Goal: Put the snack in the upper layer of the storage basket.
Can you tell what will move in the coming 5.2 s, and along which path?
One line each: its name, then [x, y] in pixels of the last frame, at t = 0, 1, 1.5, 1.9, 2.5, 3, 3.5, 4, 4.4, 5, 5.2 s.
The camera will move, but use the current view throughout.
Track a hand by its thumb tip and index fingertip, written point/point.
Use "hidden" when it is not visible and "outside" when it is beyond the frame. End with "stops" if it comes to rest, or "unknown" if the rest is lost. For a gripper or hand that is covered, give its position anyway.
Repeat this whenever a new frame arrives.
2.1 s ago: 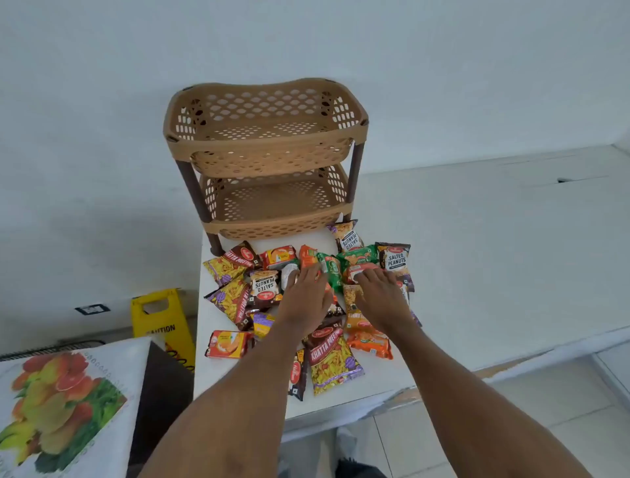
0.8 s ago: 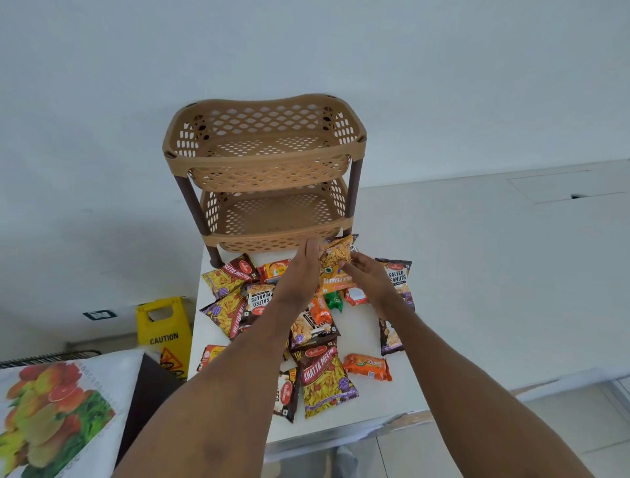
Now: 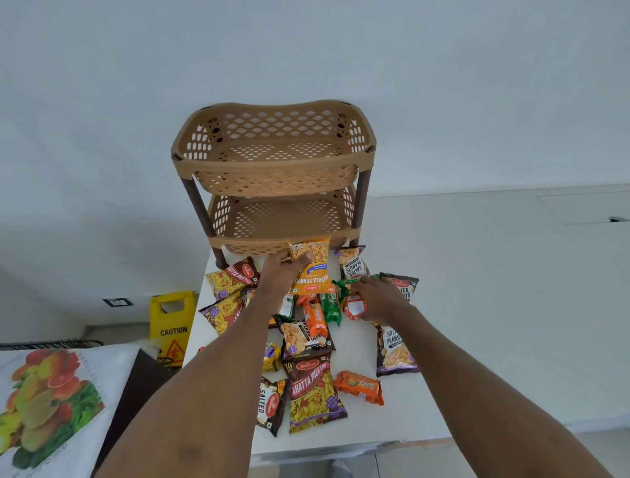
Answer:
orange masala peanuts packet: [312, 266] [269, 113] [238, 151] [251, 152] [257, 153] [264, 142] [251, 144] stops
red and yellow biscuit packet: [354, 306] [323, 192] [301, 123] [290, 137] [281, 143] [281, 137] [290, 136] stops
Khatta Meetha snack packet: [222, 312] [222, 312] [222, 312] [222, 312] [222, 312] [222, 312] [222, 312] [222, 312] [234, 317] stops
left hand: [311, 254]/[310, 253] [258, 91]/[265, 102] [244, 136]/[233, 132] [247, 132]/[243, 121] [268, 161]/[255, 138] [250, 133]/[246, 127] [231, 181]/[232, 166] [226, 290]/[223, 276] [220, 307]/[203, 307] [229, 310]/[218, 307] [235, 308]/[226, 305]
right hand: [361, 316]/[353, 285] [323, 183]/[320, 169] [292, 128]/[301, 105] [290, 142]/[293, 120] [289, 140]/[275, 113] [289, 132]/[278, 119] [276, 182]/[277, 168] [256, 292]/[256, 280] [259, 310]/[250, 289] [271, 297]/[255, 299] [271, 289]/[265, 293]

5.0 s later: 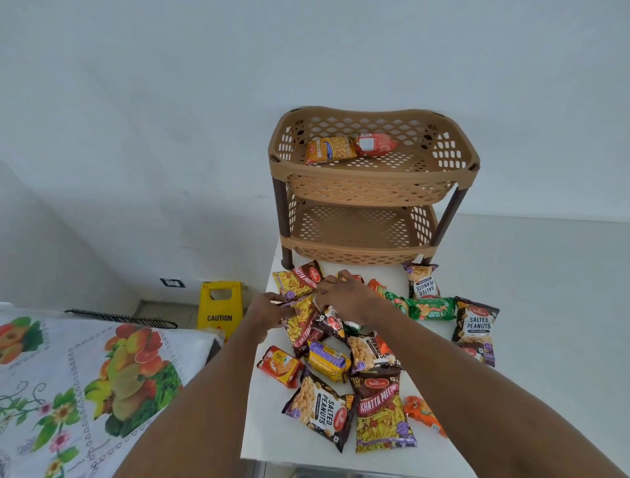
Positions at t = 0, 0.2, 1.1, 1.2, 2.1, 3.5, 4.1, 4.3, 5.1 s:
Khatta Meetha snack packet: [299, 320] [301, 320] [317, 241] [341, 209] [325, 171] [330, 167] [312, 160] stops
salted peanuts packet: [328, 317] [330, 314] [325, 304] [324, 290] [411, 180] [348, 168] [361, 164] stops
orange biscuit packet: [376, 288] [376, 288] [376, 288] [376, 288] [376, 288] [376, 288] [376, 288] [376, 288] [383, 303]
left hand: [300, 313]/[287, 308] [305, 312]/[294, 307] [316, 211]/[320, 212] [340, 170]/[345, 174] [324, 151]/[318, 145] [325, 160]/[319, 172] [350, 176]/[346, 170] [359, 231]/[363, 202] [378, 315]/[380, 283]
right hand: [343, 306]/[327, 306] [345, 299]/[339, 302] [334, 307]/[328, 287] [332, 296]/[330, 274] [415, 173]/[423, 154] [358, 165]/[359, 160] [381, 184]/[379, 170] [392, 231]/[392, 207] [395, 315]/[415, 302]

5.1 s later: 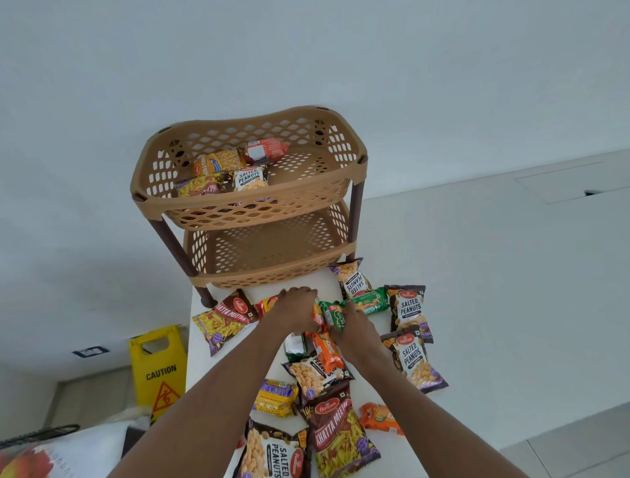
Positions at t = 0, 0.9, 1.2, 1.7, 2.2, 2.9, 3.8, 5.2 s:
orange biscuit packet: [318, 314] [338, 204] [319, 121] [318, 146] [307, 148] [290, 146] stops
green biscuit packet: [334, 314] [338, 324] [337, 322] [337, 320] [348, 228] [289, 161] [284, 163] [284, 163]
green and white biscuit packet: [295, 346] [295, 346] [295, 346] [295, 346] [295, 346] [295, 346] [295, 346] [291, 130]
left hand: [315, 329]/[312, 293] [345, 214]/[324, 168] [312, 115]/[309, 118] [311, 147]/[301, 137] [293, 145]/[285, 125] [278, 189]/[264, 157] [250, 197]/[234, 172] [255, 209]/[228, 176]
right hand: [331, 325]/[348, 303] [336, 333]/[350, 313] [336, 331]/[347, 311] [334, 324]/[345, 301] [341, 246]/[352, 214] [311, 151]/[298, 146] [288, 206]/[285, 200] [279, 124]/[300, 100]

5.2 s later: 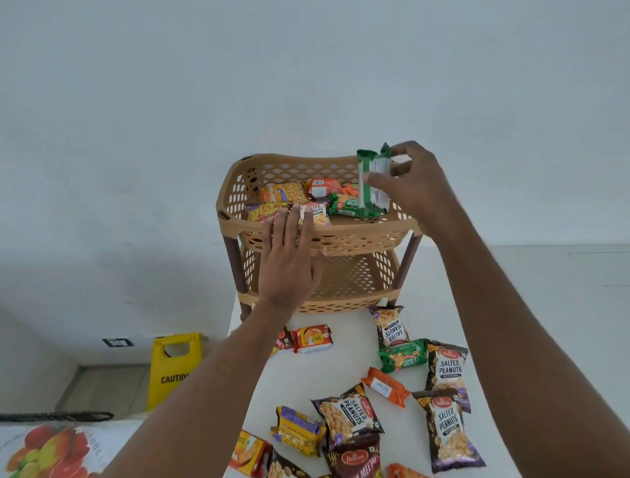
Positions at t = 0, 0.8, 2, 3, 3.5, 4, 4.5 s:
green and white biscuit packet: [374, 181] [341, 216] stops
salted peanuts packet: [391, 326] [391, 326] [372, 327] [378, 207] [372, 218] stops
left hand: [320, 243]/[303, 210] [319, 244]/[302, 210] [317, 242]/[299, 212] [317, 242]/[301, 211] [318, 242]/[302, 211] [316, 246]/[304, 211] [322, 329]/[317, 291]
right hand: [365, 175]/[385, 157] [336, 210]/[350, 208] [371, 336]/[378, 319] [377, 207]/[374, 185] [380, 219]/[365, 210] [377, 194]/[378, 186] [369, 297]/[370, 269]

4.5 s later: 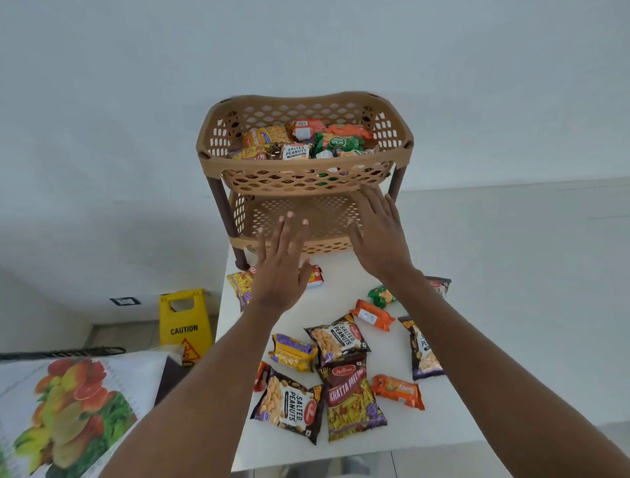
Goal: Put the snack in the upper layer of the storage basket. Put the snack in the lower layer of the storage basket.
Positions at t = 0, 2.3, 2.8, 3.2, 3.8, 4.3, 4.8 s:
Khatta Meetha snack packet: [350, 398] hidden [261, 218] [266, 212] stops
salted peanuts packet: [337, 339] [266, 270] [270, 254] [281, 233] [279, 223] [271, 231] [267, 230]
left hand: [310, 263]/[304, 228] [269, 271]/[269, 269] [270, 249]/[271, 246] [281, 227]/[276, 223] [276, 256]/[267, 231] [280, 261]/[267, 233] [285, 273]/[271, 236]

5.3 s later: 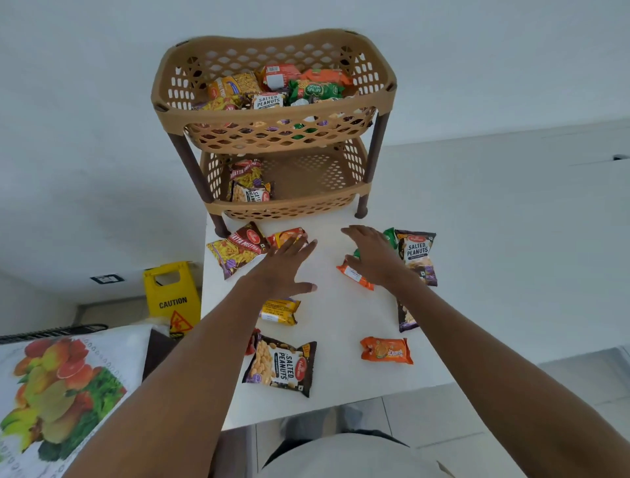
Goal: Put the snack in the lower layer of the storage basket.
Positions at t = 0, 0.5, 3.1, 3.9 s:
green biscuit packet: [388, 238] [388, 238] [276, 168] [290, 169]
left hand: [315, 285]/[313, 238] [286, 332]/[306, 285] [272, 167]/[269, 158] [346, 229]/[342, 209]
right hand: [347, 256]/[345, 228] [388, 261]/[371, 233] [283, 163]/[282, 150] [369, 235]/[370, 219]

